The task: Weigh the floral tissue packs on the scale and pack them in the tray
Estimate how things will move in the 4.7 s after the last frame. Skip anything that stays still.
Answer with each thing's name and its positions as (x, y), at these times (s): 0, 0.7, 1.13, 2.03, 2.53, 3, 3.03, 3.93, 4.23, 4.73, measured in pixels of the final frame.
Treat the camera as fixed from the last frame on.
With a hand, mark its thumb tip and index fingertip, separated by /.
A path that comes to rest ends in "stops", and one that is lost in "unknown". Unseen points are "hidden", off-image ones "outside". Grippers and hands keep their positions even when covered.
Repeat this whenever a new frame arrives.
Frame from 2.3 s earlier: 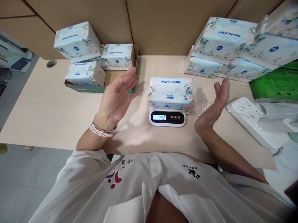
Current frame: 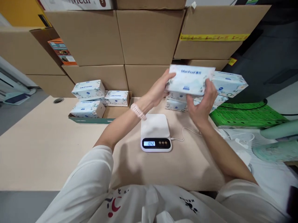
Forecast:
floral tissue pack: (88, 110) (88, 110) (88, 110) (121, 112) (150, 115) (156, 120) stops
right hand: (185, 98)/(203, 80) (180, 87)/(184, 75) (132, 102)/(130, 95) unknown

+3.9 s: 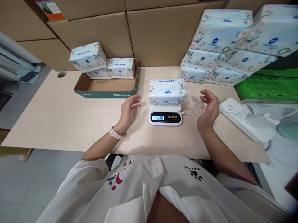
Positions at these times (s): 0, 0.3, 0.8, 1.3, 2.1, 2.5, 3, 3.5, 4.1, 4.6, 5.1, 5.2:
floral tissue pack: (168, 91) (168, 91) (168, 91) (168, 91) (168, 91) (168, 91) (168, 91) (168, 91) (209, 68) (221, 82) (219, 84) (219, 84)
left hand: (132, 96)/(138, 96) (132, 96)/(138, 97) (132, 97)/(139, 97) (132, 97)/(138, 97) (132, 96)/(138, 97) (130, 95)/(140, 95) (130, 95)/(144, 95) (133, 93)/(144, 91) unknown
right hand: (212, 102)/(203, 90) (211, 103)/(202, 91) (212, 102)/(201, 91) (212, 102)/(201, 91) (213, 102)/(201, 91) (208, 102)/(199, 89) (194, 103)/(184, 92) (188, 102)/(187, 88) (223, 80)/(233, 67) unknown

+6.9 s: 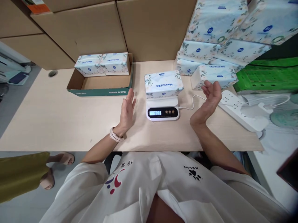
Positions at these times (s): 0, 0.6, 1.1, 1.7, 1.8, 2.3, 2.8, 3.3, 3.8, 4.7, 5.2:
floral tissue pack: (163, 84) (163, 84) (163, 84) (163, 84) (163, 84) (241, 52) (232, 63) stops
floral tissue pack: (115, 64) (115, 64) (115, 64) (115, 64) (115, 64) (115, 64) (115, 64) (118, 65) (118, 65) (164, 85) (164, 85)
left hand: (123, 97)/(135, 87) (120, 95)/(134, 87) (120, 94)/(134, 87) (127, 89)/(138, 86) (133, 86)/(143, 82) (219, 54)/(206, 51) (108, 44)/(109, 45) (109, 53)/(109, 61) (103, 54)/(112, 61) (138, 82)/(145, 82) (126, 97)/(136, 93)
right hand: (209, 105)/(213, 83) (210, 99)/(210, 78) (203, 99)/(198, 82) (188, 91)/(184, 79) (182, 89)/(179, 78) (263, 56)/(273, 39) (205, 50)/(200, 42) (117, 54)/(122, 53) unknown

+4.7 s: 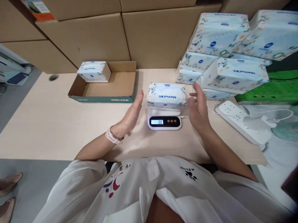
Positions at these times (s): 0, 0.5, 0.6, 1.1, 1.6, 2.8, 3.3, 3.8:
floral tissue pack: (167, 95) (167, 95) (167, 95) (167, 95) (167, 95) (167, 95) (167, 95) (297, 36)
left hand: (141, 92)/(148, 91) (128, 106)/(138, 102) (128, 106)/(139, 103) (124, 102)/(136, 100) (123, 103)/(136, 101) (122, 105)/(133, 103) (140, 95)/(146, 89) (237, 47)/(232, 34)
right hand: (190, 99)/(191, 84) (207, 110)/(207, 88) (208, 110)/(207, 89) (202, 117)/(203, 96) (198, 124)/(205, 104) (202, 121)/(202, 104) (196, 99)/(184, 91) outside

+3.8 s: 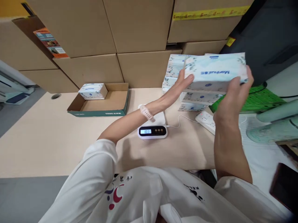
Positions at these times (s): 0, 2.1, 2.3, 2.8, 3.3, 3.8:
floral tissue pack: (216, 71) (189, 82) stops
left hand: (187, 76)/(186, 68) (134, 110)/(137, 106) (122, 116)/(126, 112) (120, 117)/(126, 116) stops
right hand: (233, 82)/(237, 66) (178, 117)/(177, 105) (188, 124)/(186, 110) (187, 120)/(182, 108) stops

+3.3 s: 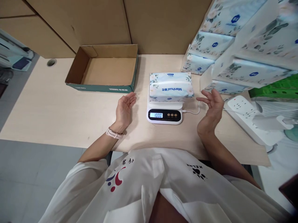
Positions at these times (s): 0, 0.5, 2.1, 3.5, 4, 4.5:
floral tissue pack: (274, 32) (274, 32) (274, 32) (167, 87) (170, 87) (170, 87)
floral tissue pack: (171, 87) (171, 87) (229, 132) (235, 132) stops
left hand: (125, 95)/(132, 94) (124, 94)/(133, 94) (211, 146)/(208, 118) (145, 95)/(148, 77) (137, 94)/(139, 78) (135, 94)/(142, 79)

